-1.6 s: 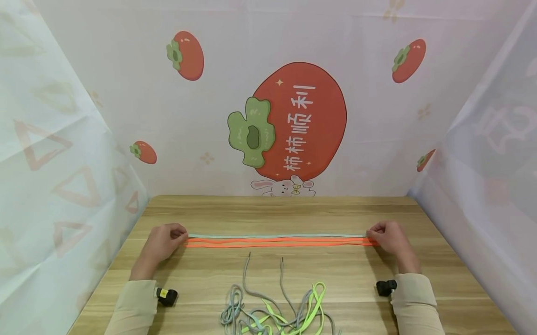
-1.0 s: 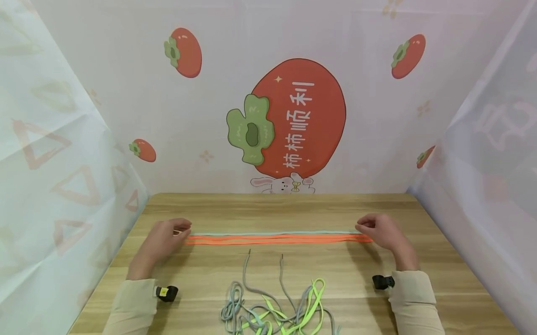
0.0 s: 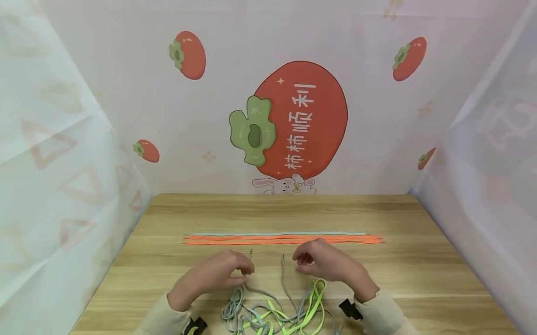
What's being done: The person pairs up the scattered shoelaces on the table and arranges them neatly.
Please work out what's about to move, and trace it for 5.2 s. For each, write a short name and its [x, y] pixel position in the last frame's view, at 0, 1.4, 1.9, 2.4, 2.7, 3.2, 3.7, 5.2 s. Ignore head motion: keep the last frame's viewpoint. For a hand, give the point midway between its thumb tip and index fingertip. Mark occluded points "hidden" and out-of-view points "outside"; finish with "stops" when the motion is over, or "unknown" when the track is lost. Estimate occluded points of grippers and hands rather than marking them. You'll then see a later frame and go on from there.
light blue shoelace: [248, 315] [262, 291] [263, 270] [262, 264] [256, 260] [248, 258] [255, 260] [266, 247]
left hand: [246, 280] [256, 287] [252, 273] [240, 267] [234, 265] [228, 263] [229, 265] [225, 259]
right hand: [291, 269] [262, 299] [274, 282] [286, 276] [299, 272] [314, 269] [329, 267] [357, 239]

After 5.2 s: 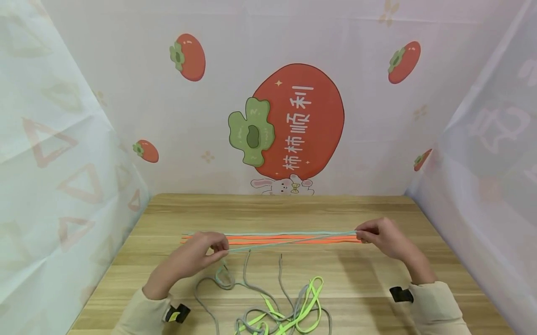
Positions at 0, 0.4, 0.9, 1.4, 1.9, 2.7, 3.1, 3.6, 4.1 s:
light blue shoelace: [264, 247] [268, 242] [272, 237] [275, 234] [276, 230] stops
left hand: [223, 258] [212, 254] [201, 247] [186, 244] [175, 236] [183, 232] [183, 232] [182, 232] [189, 237]
right hand: [354, 238] [356, 235] [362, 232] [367, 232] [370, 229] [365, 228] [364, 231] [365, 231] [354, 231]

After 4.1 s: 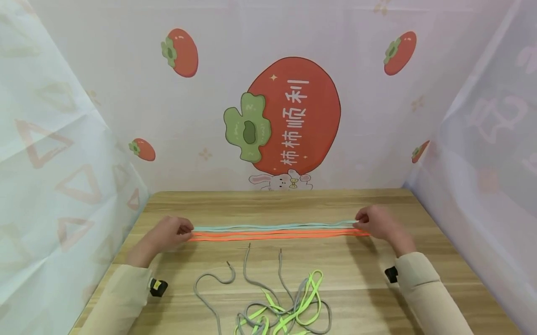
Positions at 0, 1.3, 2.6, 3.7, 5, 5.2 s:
neon green shoelace: [307, 299] [306, 298] [283, 260] [258, 255] [244, 252] [247, 253]
left hand: [188, 235] [269, 280] [271, 269] [248, 264] [215, 259] [213, 262]
right hand: [352, 225] [306, 271] [293, 264] [305, 261] [332, 255] [335, 252]

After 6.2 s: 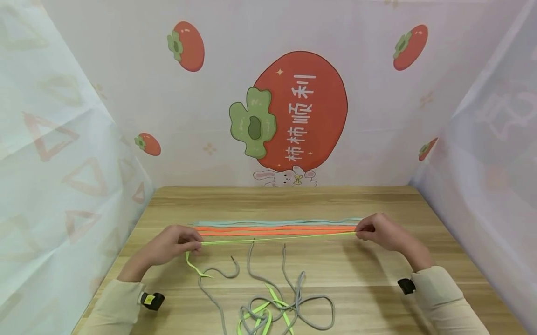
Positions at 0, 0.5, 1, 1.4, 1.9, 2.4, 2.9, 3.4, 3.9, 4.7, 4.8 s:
neon green shoelace: [264, 239] [272, 236] [274, 229] [275, 225] [278, 217] stops
left hand: [195, 248] [183, 241] [174, 234] [176, 227] [180, 219] [186, 216] [188, 215] [187, 213] [185, 220] [228, 265] [241, 285]
right hand: [355, 238] [361, 233] [367, 230] [368, 224] [370, 217] [369, 216] [368, 214] [367, 212] [363, 209] [325, 244] [312, 264]

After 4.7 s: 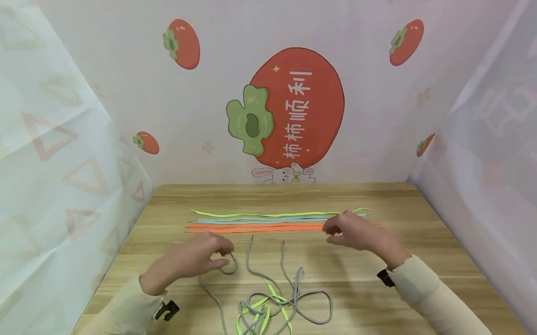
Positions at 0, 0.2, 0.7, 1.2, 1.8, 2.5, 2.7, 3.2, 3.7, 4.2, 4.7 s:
neon green shoelace: [266, 307] [266, 307] [266, 307] [275, 317] [276, 321] [273, 289] [272, 280] [261, 269] [251, 265] [253, 270] [260, 272]
left hand: [226, 262] [239, 281] outside outside outside [269, 294] [266, 286] [253, 273] [241, 270] [243, 276] [239, 281]
right hand: [322, 241] [309, 260] [290, 322] outside outside [272, 294] [274, 285] [283, 278] [300, 268] [321, 259] [349, 253]

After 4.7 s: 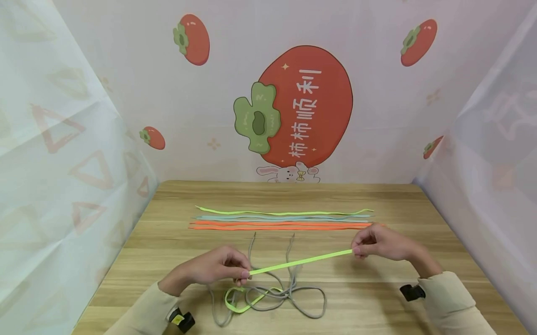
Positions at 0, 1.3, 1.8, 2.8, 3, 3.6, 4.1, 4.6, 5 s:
neon green shoelace: [264, 271] [289, 258] [298, 245] [289, 217] [287, 212] [286, 202] [285, 208] stops
left hand: [243, 279] [214, 279] [194, 264] [182, 221] [181, 215] [187, 204] [192, 203] stops
right hand: [353, 254] [392, 236] [397, 230] [386, 217] [383, 212] [378, 205] [373, 206] [369, 207] [368, 209]

